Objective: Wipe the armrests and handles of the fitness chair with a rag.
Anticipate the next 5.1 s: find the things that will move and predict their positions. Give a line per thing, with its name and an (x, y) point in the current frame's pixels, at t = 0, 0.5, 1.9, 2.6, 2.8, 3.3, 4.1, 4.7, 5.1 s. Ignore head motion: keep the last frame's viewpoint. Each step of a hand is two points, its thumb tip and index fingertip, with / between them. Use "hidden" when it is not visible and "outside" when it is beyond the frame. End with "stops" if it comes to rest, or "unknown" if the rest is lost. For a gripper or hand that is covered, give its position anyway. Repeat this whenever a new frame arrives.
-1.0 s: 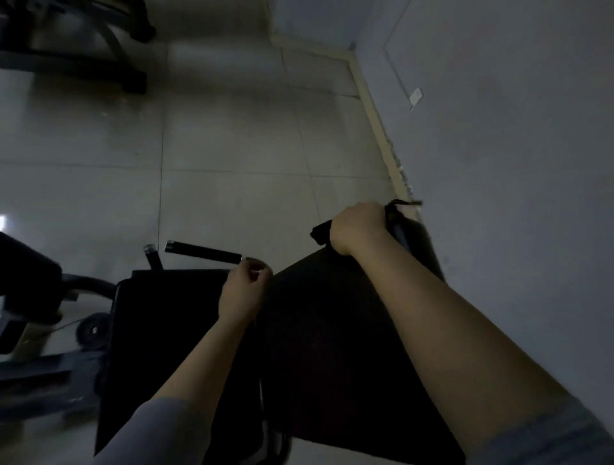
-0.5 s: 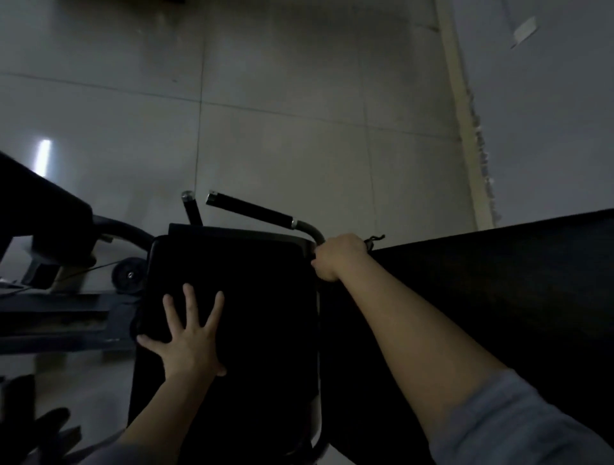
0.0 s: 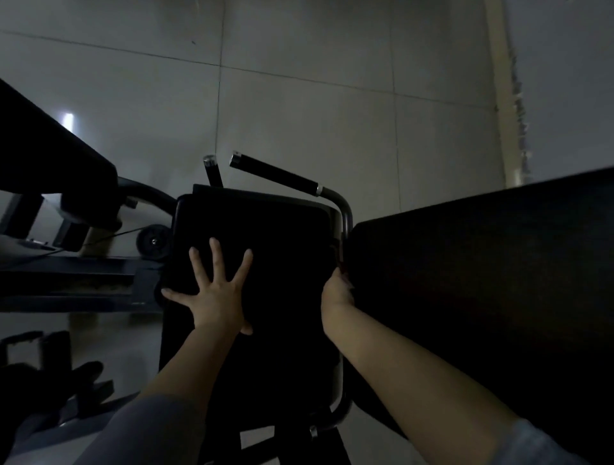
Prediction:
dark cloth rag: (347, 286) (374, 392) outside outside outside outside (486, 452) (382, 310) (387, 335)
left hand: (254, 330)/(248, 247) (247, 347)/(252, 296) outside outside outside outside (500, 382)/(460, 328) (393, 303)/(376, 279) (385, 322)/(366, 293)
right hand: (326, 286)/(310, 271) (350, 410)/(335, 368) outside outside outside outside outside outside outside

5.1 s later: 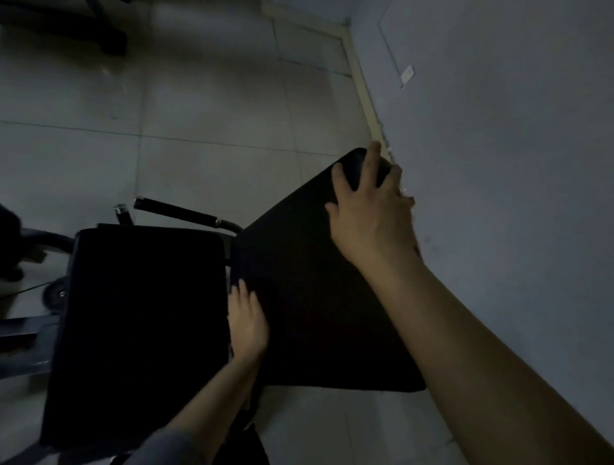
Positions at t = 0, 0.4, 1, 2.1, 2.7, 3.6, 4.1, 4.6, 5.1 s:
dark cloth rag: (256, 312) (255, 229) (270, 350) (382, 184) (367, 163) (361, 252) hidden hidden outside
left hand: (251, 300)/(239, 283) (248, 224)/(248, 224) (264, 303)/(246, 288) (407, 178)/(387, 138) (328, 214)/(326, 204) (344, 253)/(360, 242) unknown
right hand: (331, 199)/(340, 156) (330, 196)/(339, 156) (367, 181)/(367, 149) (458, 198)/(447, 174) (346, 178)/(365, 133) (354, 249)/(339, 217) unknown

